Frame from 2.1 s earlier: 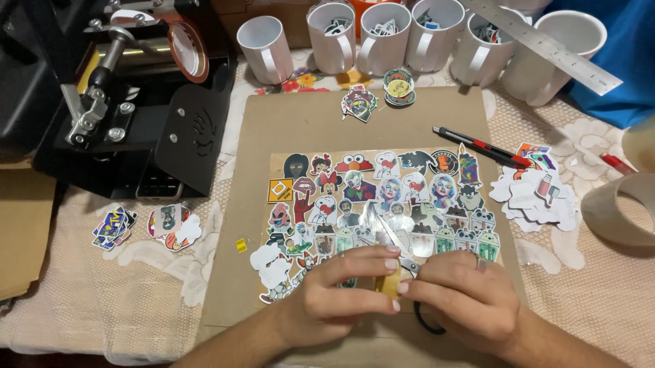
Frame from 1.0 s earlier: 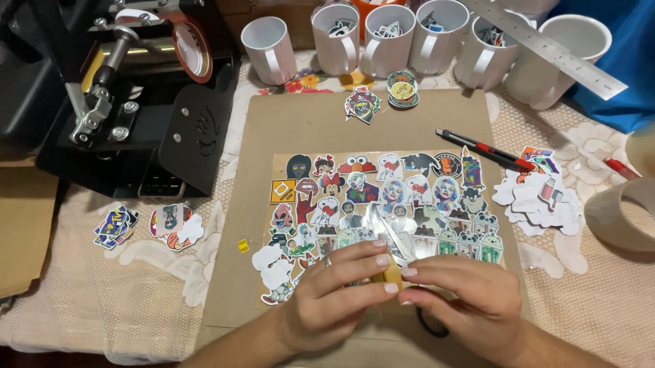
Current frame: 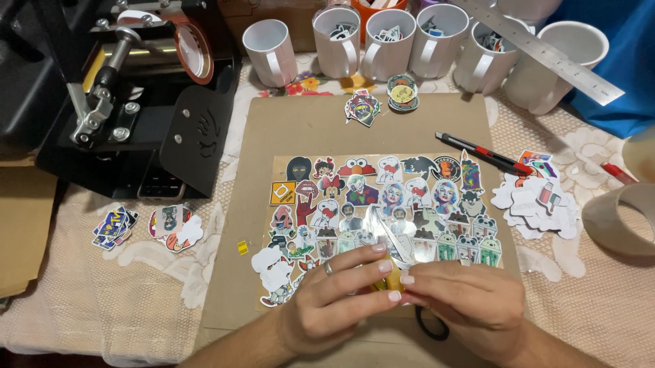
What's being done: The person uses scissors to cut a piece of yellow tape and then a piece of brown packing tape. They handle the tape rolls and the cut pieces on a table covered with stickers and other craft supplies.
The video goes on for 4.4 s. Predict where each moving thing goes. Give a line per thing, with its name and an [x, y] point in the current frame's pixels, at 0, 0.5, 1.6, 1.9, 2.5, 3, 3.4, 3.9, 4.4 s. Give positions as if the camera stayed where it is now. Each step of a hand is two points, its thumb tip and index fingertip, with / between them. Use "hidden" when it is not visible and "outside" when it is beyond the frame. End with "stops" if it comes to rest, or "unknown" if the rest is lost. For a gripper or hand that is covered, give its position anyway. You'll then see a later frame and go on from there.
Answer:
left hand: [370, 301]/[395, 294] [372, 298]/[396, 284] [384, 294]/[400, 285] [380, 304]/[398, 290] [387, 314]/[386, 288] [385, 300]/[381, 275] [383, 296]/[386, 277] [385, 297]/[385, 275] [387, 297]/[380, 282]
right hand: [412, 302]/[406, 283] [412, 274]/[406, 266] [414, 268]/[405, 241] [410, 271]/[405, 246] [408, 286]/[418, 275] [406, 284]/[414, 273] [426, 297]/[411, 285] [428, 300]/[414, 281] [430, 294]/[416, 282]

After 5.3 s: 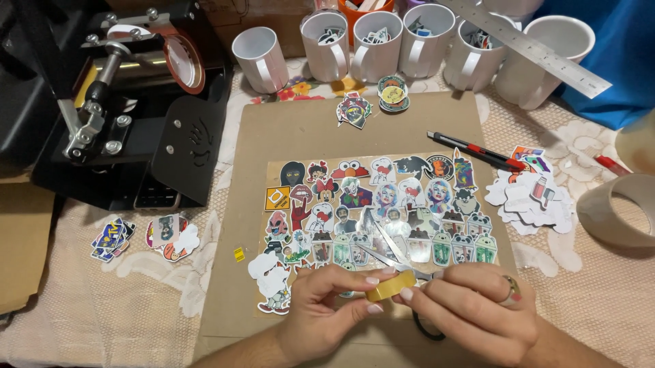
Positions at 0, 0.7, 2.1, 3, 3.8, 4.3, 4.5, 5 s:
small yellow tape roll: [391, 285] [389, 276] [382, 253] stops
left hand: [381, 306]/[371, 290] [383, 303]/[375, 287] [364, 258]/[370, 236] [362, 261]/[370, 238] [367, 266]/[371, 238] [362, 264]/[371, 237] stops
right hand: [419, 304]/[410, 292] [424, 301]/[403, 286] [384, 278]/[384, 258] [378, 281]/[383, 262] stops

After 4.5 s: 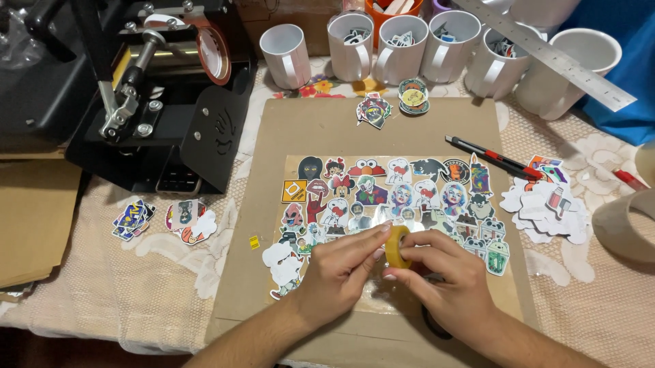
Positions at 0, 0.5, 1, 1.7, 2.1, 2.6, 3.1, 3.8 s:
small yellow tape roll: [397, 247] [397, 248] [390, 260] [394, 271] [398, 268] [404, 262] [406, 255] [392, 258]
left hand: [374, 253]/[389, 230] [377, 253]/[390, 231] [371, 264]/[377, 261] [372, 285]/[381, 275] [378, 278]/[386, 269] [376, 265]/[376, 256] [375, 264]/[380, 254] [374, 264]/[365, 246]
right hand: [390, 273]/[399, 258] [389, 273]/[397, 257] [393, 282]/[389, 274] [401, 296]/[398, 277] [398, 291]/[400, 275] [398, 289]/[408, 268] [387, 277]/[410, 257] [406, 274]/[391, 267]

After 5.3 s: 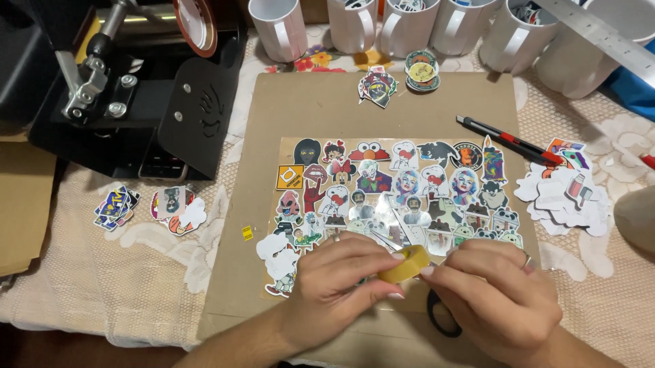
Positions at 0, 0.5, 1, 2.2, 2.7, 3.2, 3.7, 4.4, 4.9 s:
right hand: [437, 276]/[431, 271] [443, 286]/[428, 273] [448, 291]/[430, 274] [448, 294]/[427, 271] [450, 293]/[426, 271] [451, 288]/[427, 272] [454, 295]/[430, 275] [434, 308]/[436, 301] [439, 307]/[433, 296]

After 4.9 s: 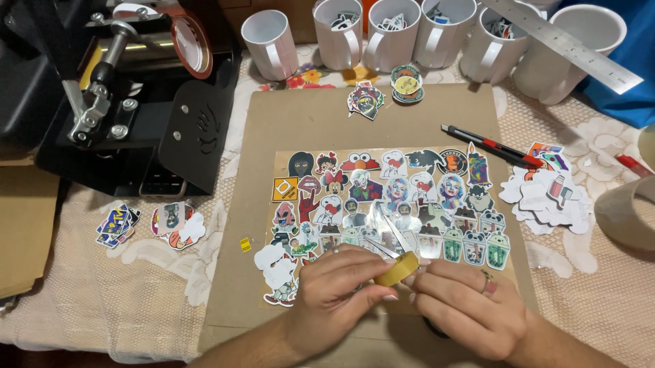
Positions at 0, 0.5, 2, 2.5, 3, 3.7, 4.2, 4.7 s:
left hand: [397, 292]/[392, 268] [397, 293]/[393, 269] [398, 295]/[390, 268] [398, 297]/[393, 270] [392, 289]/[388, 266] [385, 279]/[381, 260] [388, 284]/[384, 262] [387, 285]/[383, 264]
right hand: [426, 307]/[421, 297] [421, 309]/[423, 302] [424, 302]/[421, 295] [427, 310]/[422, 301] [427, 296]/[424, 290] [425, 274]/[414, 265] [422, 280]/[408, 261] [418, 276]/[418, 273]

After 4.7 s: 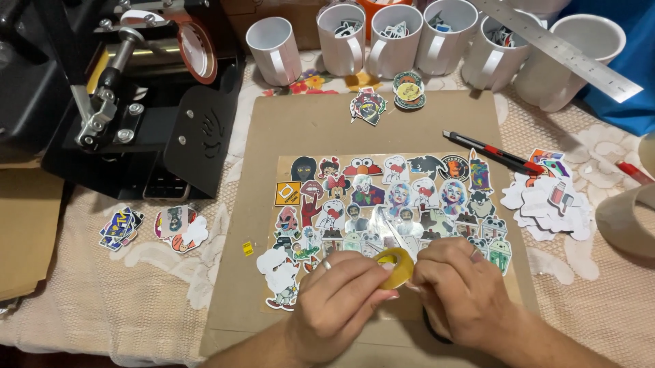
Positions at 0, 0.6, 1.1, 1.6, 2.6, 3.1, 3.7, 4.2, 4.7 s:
small yellow tape roll: [392, 268] [390, 263] [387, 262] [378, 252] [379, 262] [376, 268] [368, 264] [383, 280] [391, 276]
left hand: [390, 289]/[387, 268] [390, 283]/[384, 262] [390, 283]/[384, 262] [374, 262]/[373, 241] [382, 267]/[382, 253] [375, 258]/[380, 251] [390, 274]/[384, 240] [392, 302]/[390, 256] [408, 314]/[397, 248]
right hand: [420, 280]/[420, 277] [418, 277]/[418, 272] [408, 273]/[416, 270] [423, 259]/[424, 234] [409, 261]/[409, 263] [402, 260]/[399, 268] [412, 255]/[392, 242] [411, 261]/[401, 255] [416, 255]/[412, 259]

